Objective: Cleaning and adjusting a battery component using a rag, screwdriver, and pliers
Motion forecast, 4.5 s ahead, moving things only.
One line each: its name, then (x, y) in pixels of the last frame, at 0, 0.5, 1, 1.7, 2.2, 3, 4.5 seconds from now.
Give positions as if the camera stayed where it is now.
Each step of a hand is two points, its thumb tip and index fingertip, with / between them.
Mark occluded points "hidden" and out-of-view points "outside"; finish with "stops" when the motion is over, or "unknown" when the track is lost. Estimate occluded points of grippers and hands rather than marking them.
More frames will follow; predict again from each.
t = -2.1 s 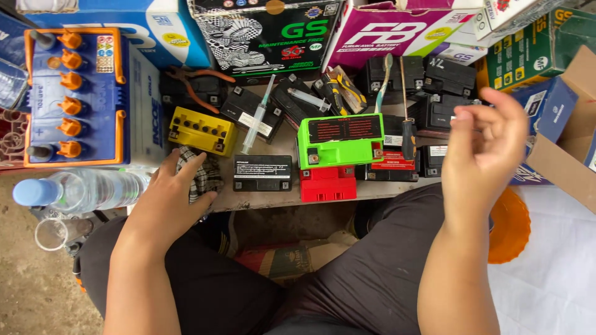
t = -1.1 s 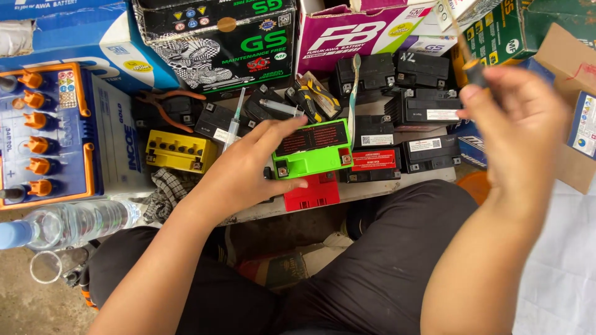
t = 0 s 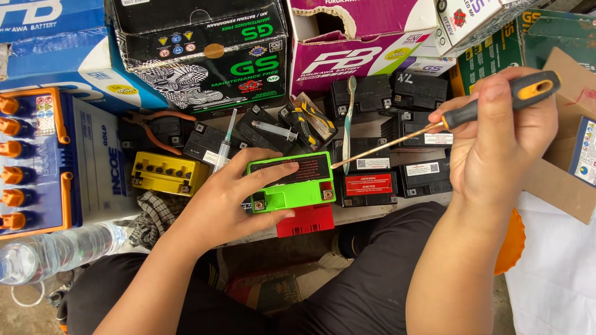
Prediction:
screwdriver with black and orange handle: (442, 124) (439, 127) (441, 140) (437, 129) (438, 123) (444, 147) (474, 97)
right hand: (495, 82)/(493, 88) (489, 83)/(493, 91) (480, 104)/(508, 108) (478, 86)/(485, 98) (479, 81)/(485, 91) (487, 111)/(516, 114) (538, 79)/(532, 84)

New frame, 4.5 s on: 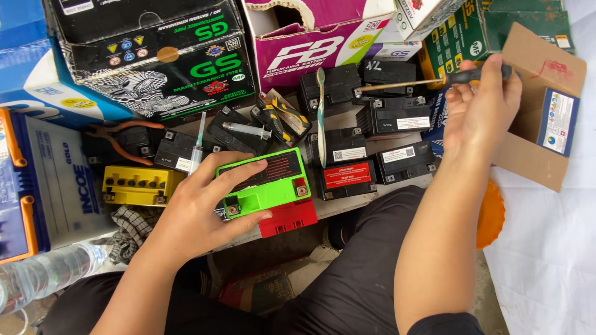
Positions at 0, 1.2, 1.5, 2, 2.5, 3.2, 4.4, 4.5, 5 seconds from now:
screwdriver with black and orange handle: (440, 81) (335, 130) (320, 129) stops
yellow and black pliers: (278, 114) (278, 114) (278, 114) (269, 116) (267, 96) (219, 138) (244, 155) (250, 161) (326, 143)
left hand: (266, 214)/(263, 166) (267, 214)/(263, 167) (269, 217)/(265, 167) (268, 219)/(263, 166) (223, 185)/(222, 145) (241, 175)/(241, 148) (267, 193)/(257, 163) (275, 198)/(258, 166) (260, 229)/(234, 162)
right hand: (496, 58)/(492, 63) (338, 123)/(345, 105) (282, 127)/(281, 106) (290, 119)/(273, 95) (293, 107)/(303, 63) (259, 151)/(256, 118) (282, 170)/(288, 111) (279, 169)/(278, 128) (331, 141)/(330, 125)

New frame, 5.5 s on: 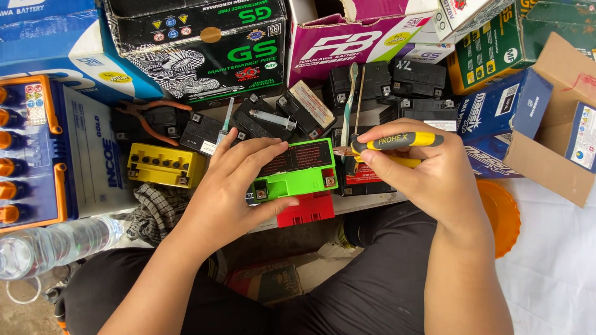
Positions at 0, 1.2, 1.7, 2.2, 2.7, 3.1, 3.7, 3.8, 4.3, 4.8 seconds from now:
yellow and black pliers: (382, 149) (365, 152) (370, 143) (375, 140) (383, 136) (384, 134) (363, 125) (357, 127) (337, 135) (337, 132)
green battery cover strip with black label: (293, 157) (293, 157) (292, 157) (292, 156) (293, 153) (288, 149) (151, 127) (153, 134) (177, 157) (186, 156)
left hand: (296, 201)/(285, 147) (295, 205)/(266, 124) (294, 206)/(261, 120) (295, 205)/(270, 125) (281, 179)/(278, 142) (267, 166)/(279, 142) (140, 149)/(135, 126) (140, 155)/(135, 137) (160, 179)/(166, 152) (170, 167)/(168, 159)
right hand: (368, 151)/(364, 143) (352, 159)/(341, 148) (353, 149)/(347, 144) (360, 146)/(355, 138) (372, 141)/(365, 130) (371, 137)/(369, 125) (375, 108)/(366, 104) (375, 104)/(361, 105) (420, 89)/(353, 108) (378, 119)/(350, 109)

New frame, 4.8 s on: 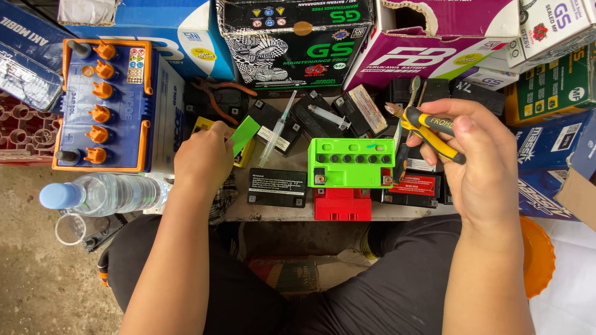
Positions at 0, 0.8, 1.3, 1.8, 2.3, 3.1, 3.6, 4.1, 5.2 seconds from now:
screwdriver with black and orange handle: (408, 140) (408, 140) (408, 140) (408, 140) (408, 140) (408, 140) (413, 135) (509, 118) (439, 107)
yellow and black pliers: (425, 126) (383, 156) (434, 111) (384, 106) (368, 113) stops
left hand: (227, 143)/(226, 136) (301, 144)/(309, 131) (298, 145)/(307, 129) (300, 148)/(313, 129) (302, 149)/(316, 133) (302, 137)/(320, 125) (328, 153)/(335, 129) (323, 149)/(339, 133) (311, 149)/(327, 134)
right hand: (456, 124)/(424, 112) (422, 147)/(379, 150) (446, 114)/(490, 59) (369, 126)/(404, 63) (360, 136)/(378, 77) (399, 176)/(424, 152) (399, 171)/(418, 154) (523, 162)/(525, 144) (505, 89)/(509, 49)

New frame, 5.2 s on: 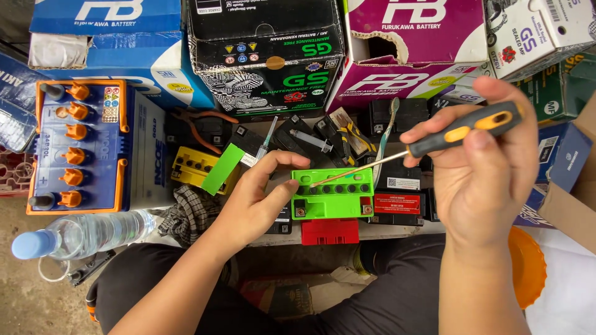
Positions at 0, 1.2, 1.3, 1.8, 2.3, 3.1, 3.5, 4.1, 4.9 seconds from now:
screwdriver with black and orange handle: (408, 153) (393, 146) (391, 147) (388, 147) (390, 151) (391, 153) (390, 153) (382, 152) (380, 152)
small black rubber cell cap: (302, 190) (302, 190) (302, 190) (302, 190) (302, 190) (302, 190) (302, 190) (302, 185) (280, 180)
left hand: (291, 183)/(307, 166) (294, 187)/(307, 162) (294, 186)/(307, 162) (295, 186)/(308, 163) (295, 186)/(308, 163) (295, 186)/(308, 165) (295, 186)/(310, 164) (296, 183)/(307, 166) (275, 183)/(278, 181)
right hand: (472, 131)/(475, 89) (434, 126)/(439, 110) (433, 128)/(435, 111) (428, 127)/(429, 112) (433, 132)/(436, 119) (434, 135)/(437, 124) (435, 136)/(438, 124) (424, 132)/(426, 125) (425, 130)/(425, 122)

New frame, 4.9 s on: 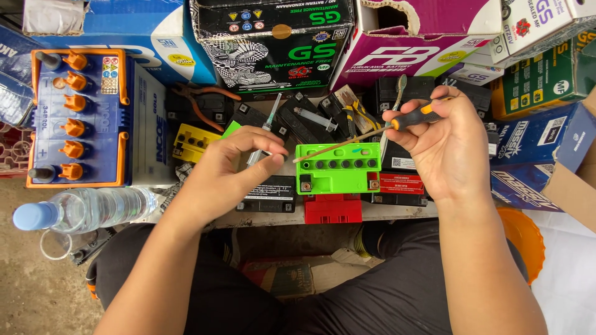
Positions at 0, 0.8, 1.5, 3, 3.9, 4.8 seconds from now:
screwdriver with black and orange handle: (388, 128) (398, 128) (414, 127) (432, 148) (422, 128) (415, 128)
left hand: (280, 158)/(283, 157) (256, 183)/(255, 190) (251, 180)/(255, 186) (317, 193)/(321, 164) (316, 192)/(319, 164) (314, 192)/(316, 162)
right hand: (435, 105)/(435, 97) (445, 107)/(448, 93) (464, 105)/(465, 90) (500, 137)/(526, 117) (472, 104)/(481, 89) (461, 104)/(464, 95)

